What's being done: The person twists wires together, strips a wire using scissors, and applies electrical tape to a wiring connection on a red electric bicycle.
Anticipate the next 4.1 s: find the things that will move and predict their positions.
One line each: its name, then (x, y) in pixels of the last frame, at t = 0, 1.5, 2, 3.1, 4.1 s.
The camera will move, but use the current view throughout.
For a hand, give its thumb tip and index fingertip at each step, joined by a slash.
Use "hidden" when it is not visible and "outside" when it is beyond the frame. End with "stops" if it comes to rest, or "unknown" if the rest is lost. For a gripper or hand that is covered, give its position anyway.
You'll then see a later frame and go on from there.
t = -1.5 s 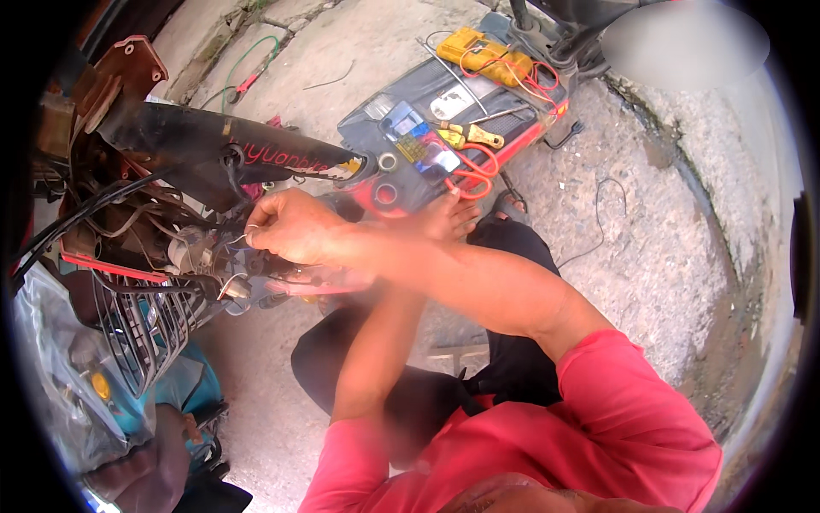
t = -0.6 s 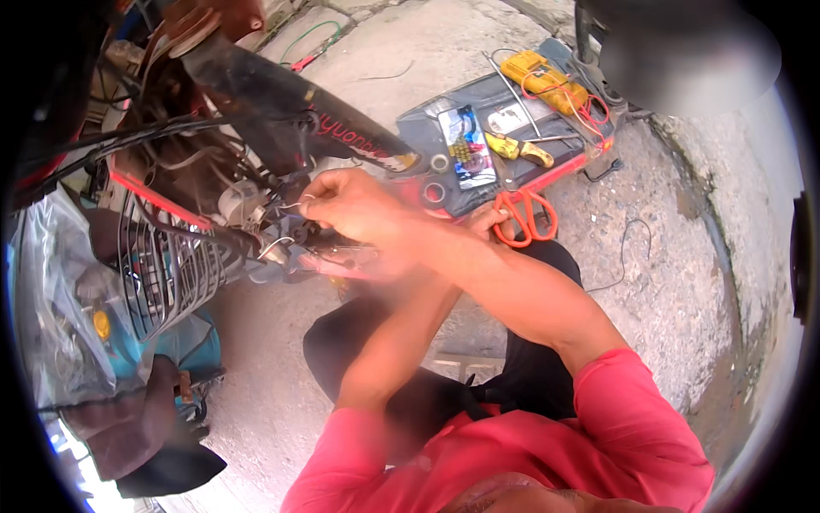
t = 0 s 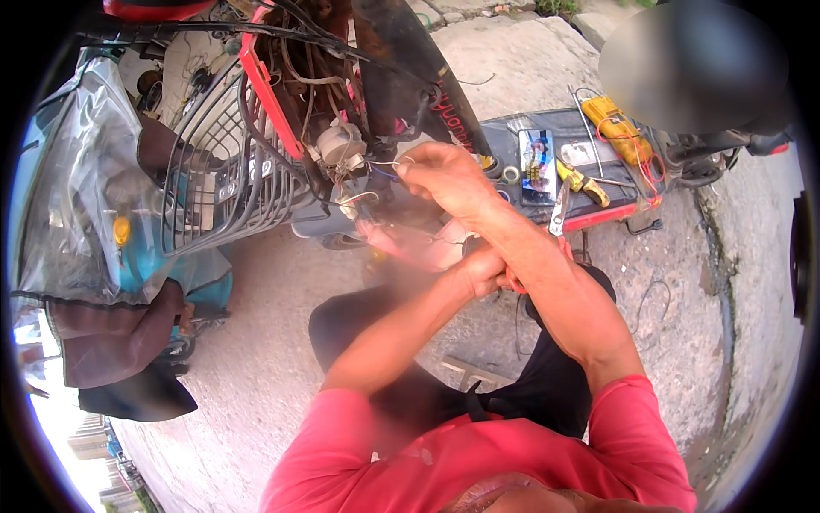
orange-handled scissors: (555, 233) (408, 263) (379, 245) (386, 240) (392, 246)
thin white wire: (388, 163) (407, 160) (408, 161) (404, 162) (400, 166)
left hand: (532, 235)/(539, 242) (336, 297)/(371, 319) (344, 302)/(371, 310) (371, 306)/(383, 307) (407, 286)/(396, 256)
right hand: (401, 169)/(400, 168) (417, 165)/(417, 163) (417, 164)/(418, 163) (407, 174)/(408, 180) (408, 176)/(409, 178)

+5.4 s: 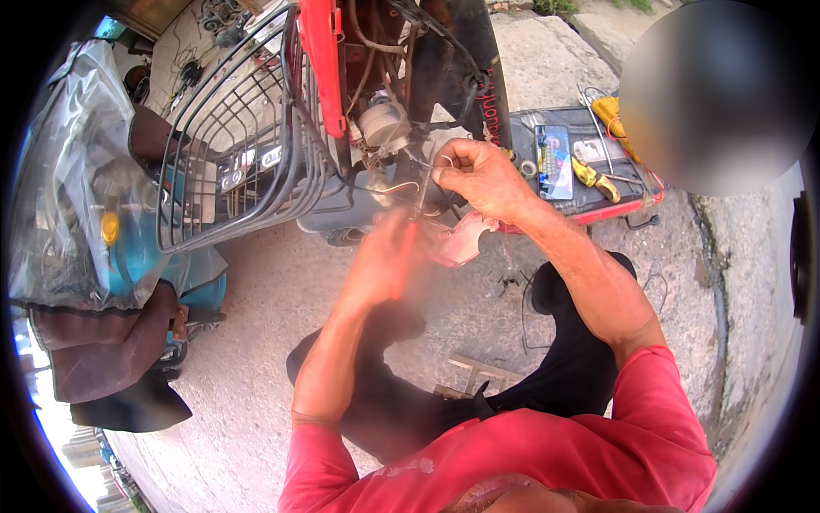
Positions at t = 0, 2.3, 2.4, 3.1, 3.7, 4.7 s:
orange-handled scissors: (414, 224) (412, 271) (415, 267) (415, 258) (411, 248) (396, 235)
thin white wire: (429, 163) (407, 161) (413, 158) (413, 148) (413, 150) (419, 155)
left hand: (417, 247)/(419, 218) (423, 303)/(431, 256) (422, 303)/(428, 257) (427, 295)/(427, 242) (426, 282)/(425, 234) (408, 265)/(400, 227)
right hand: (438, 176)/(438, 176) (418, 188)/(418, 182) (411, 178)/(413, 174) (413, 154)/(417, 147) (410, 157)/(411, 148) (425, 165)/(426, 157)

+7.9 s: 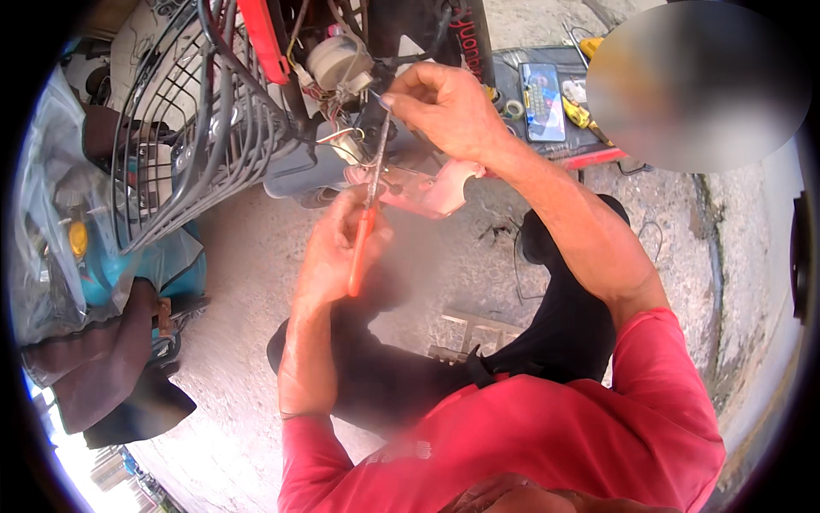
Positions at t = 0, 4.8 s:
orange-handled scissors: (370, 205) (363, 178)
left hand: (384, 234)/(373, 192) (366, 225)/(389, 181)
right hand: (386, 103)/(394, 101) (391, 83)/(373, 96)

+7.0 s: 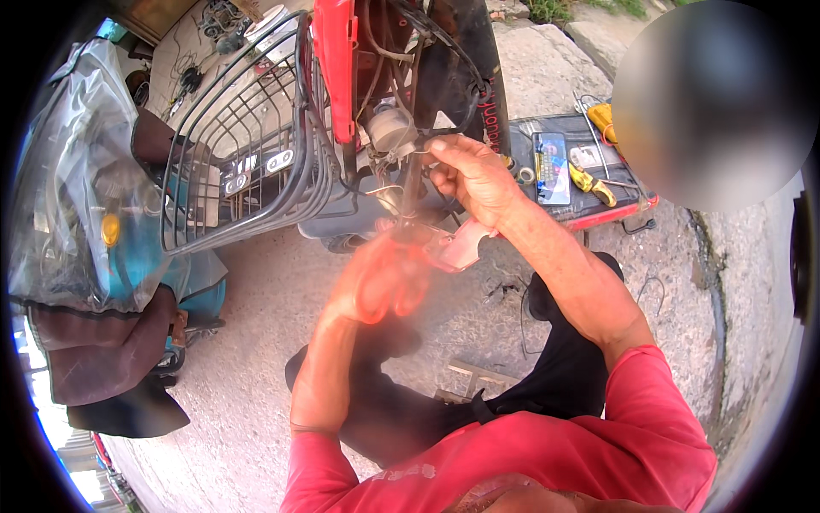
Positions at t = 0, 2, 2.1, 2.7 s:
right hand: (435, 145)/(429, 147) (426, 159)/(414, 150) stops

